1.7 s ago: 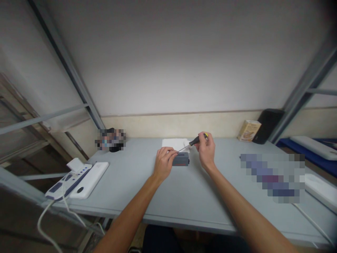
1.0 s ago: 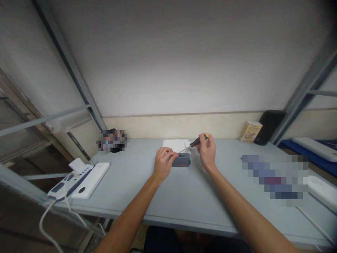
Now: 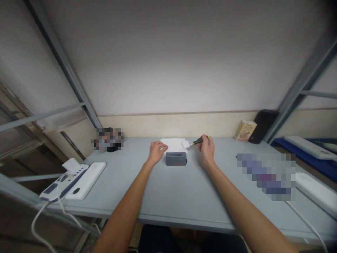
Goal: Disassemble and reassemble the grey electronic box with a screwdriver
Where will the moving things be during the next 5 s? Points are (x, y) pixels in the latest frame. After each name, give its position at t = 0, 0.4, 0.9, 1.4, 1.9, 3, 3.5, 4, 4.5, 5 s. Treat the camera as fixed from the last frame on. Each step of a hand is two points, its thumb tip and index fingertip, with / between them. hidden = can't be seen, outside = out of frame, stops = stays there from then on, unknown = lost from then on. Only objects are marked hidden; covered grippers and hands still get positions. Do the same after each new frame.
black and yellow screwdriver: (198, 141) (186, 143) (184, 143) (168, 136) (171, 136) (176, 137) (177, 136) (199, 136) (207, 142) (201, 146)
left hand: (166, 148)/(167, 148) (164, 146)/(166, 147) (167, 151)/(170, 151) (167, 153)/(170, 152) (168, 153)/(170, 152) (165, 155)/(170, 153) (168, 154)/(170, 153) (164, 147)/(165, 147) (165, 151)/(167, 150) (173, 156)/(175, 150)
right hand: (203, 134)/(201, 138) (190, 137)/(189, 137) (188, 138)/(188, 137) (166, 134)/(163, 126) (171, 135)/(170, 125) (174, 136)/(176, 125) (176, 136)/(179, 125) (198, 134)/(206, 127) (207, 136)/(215, 135) (204, 139)/(206, 135)

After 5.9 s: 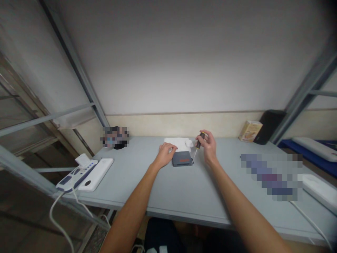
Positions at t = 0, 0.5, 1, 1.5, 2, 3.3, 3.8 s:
black and yellow screwdriver: (200, 143) (192, 147) (193, 150) (193, 148) (186, 151) stops
left hand: (177, 148)/(179, 150) (178, 150)/(180, 153) (177, 150)/(179, 154) (181, 158)/(184, 154) (173, 160)/(181, 152) (171, 164)/(180, 150) (174, 167)/(181, 153)
right hand: (199, 136)/(200, 132) (187, 147)/(188, 143) (189, 150)/(189, 147) (188, 147)/(190, 145) (181, 151)/(184, 147) (181, 152)/(182, 149) (180, 152)/(181, 149)

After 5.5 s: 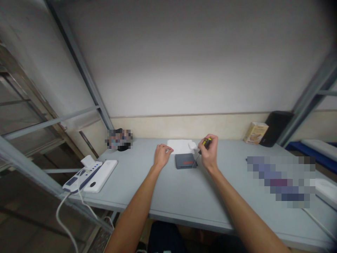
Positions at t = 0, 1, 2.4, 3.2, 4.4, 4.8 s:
black and yellow screwdriver: (204, 146) (204, 146) (207, 152) (206, 152) (215, 151) (217, 150)
left hand: (173, 149)/(173, 150) (174, 148)/(175, 148) (192, 169)/(195, 158) (192, 169)/(195, 161) (196, 169)/(198, 166) (194, 163)/(195, 163)
right hand: (200, 143)/(206, 139) (199, 147)/(203, 141) (201, 147)/(204, 148) (202, 147)/(204, 148) unknown

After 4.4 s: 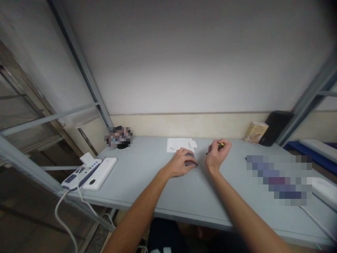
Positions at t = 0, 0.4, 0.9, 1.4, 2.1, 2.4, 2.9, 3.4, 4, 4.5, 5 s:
black and yellow screwdriver: (215, 150) (218, 149) (212, 151) (207, 153) (198, 154) (203, 154) (216, 145) (201, 149) stops
grey electronic box casing: (189, 160) (188, 161) (186, 160) (186, 160) (186, 160) (192, 161) (219, 162) stops
box base with green circuit board: hidden hidden hidden hidden (175, 160) (179, 160) (184, 162) (185, 161) stops
left hand: (196, 167)/(198, 164) (194, 161)/(195, 162) (172, 146)/(173, 146) (172, 147)/(173, 146) (183, 170)/(188, 156) (184, 172)/(187, 155) (180, 170)/(189, 157) (188, 169)/(190, 155) (191, 171)/(192, 156) (191, 170)/(193, 158) (191, 170)/(189, 162)

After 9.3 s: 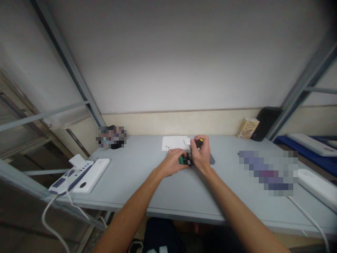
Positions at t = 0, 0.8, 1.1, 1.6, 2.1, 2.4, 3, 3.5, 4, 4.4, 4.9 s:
right hand: (192, 141)/(196, 139) (192, 141)/(196, 140) (190, 141)/(194, 140) (193, 138)/(189, 136) (193, 137)/(191, 138) (195, 137)/(191, 137) (195, 137)/(192, 137) stops

